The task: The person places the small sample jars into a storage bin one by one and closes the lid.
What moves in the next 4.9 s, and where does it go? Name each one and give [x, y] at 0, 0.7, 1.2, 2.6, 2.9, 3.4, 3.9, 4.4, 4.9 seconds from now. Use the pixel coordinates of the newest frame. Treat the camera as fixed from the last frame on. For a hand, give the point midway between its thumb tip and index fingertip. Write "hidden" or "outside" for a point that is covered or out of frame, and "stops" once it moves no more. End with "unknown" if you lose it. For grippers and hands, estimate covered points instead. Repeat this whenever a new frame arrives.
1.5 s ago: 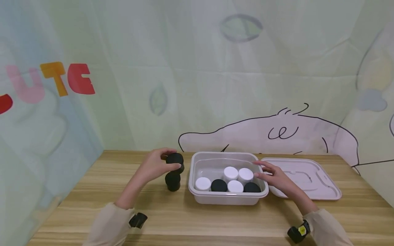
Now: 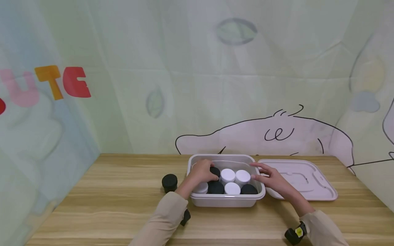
small black jar: [170, 182] [170, 182] [170, 182] [170, 184] [169, 179] [176, 164] [195, 159] [199, 163] [199, 168]
left hand: [208, 172] [205, 163] [180, 156] [164, 179] [164, 174] [170, 159] [189, 155] [194, 159] [194, 166]

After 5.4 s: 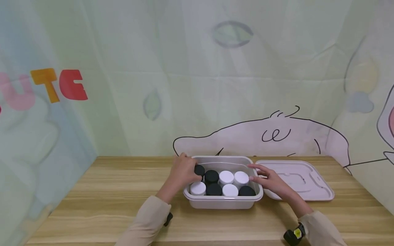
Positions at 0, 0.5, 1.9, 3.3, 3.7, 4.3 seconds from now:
white plastic bin lid: [294, 180] [294, 180] [294, 180] [304, 182] [309, 174] [288, 163]
left hand: [190, 173] [190, 174] [271, 162] [271, 177] unknown
right hand: [241, 170] [240, 170] [307, 164] unknown

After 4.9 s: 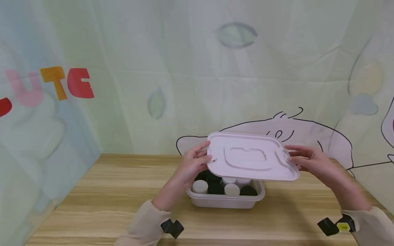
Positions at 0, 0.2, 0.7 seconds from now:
white plastic bin lid: hidden [238, 156] [225, 158]

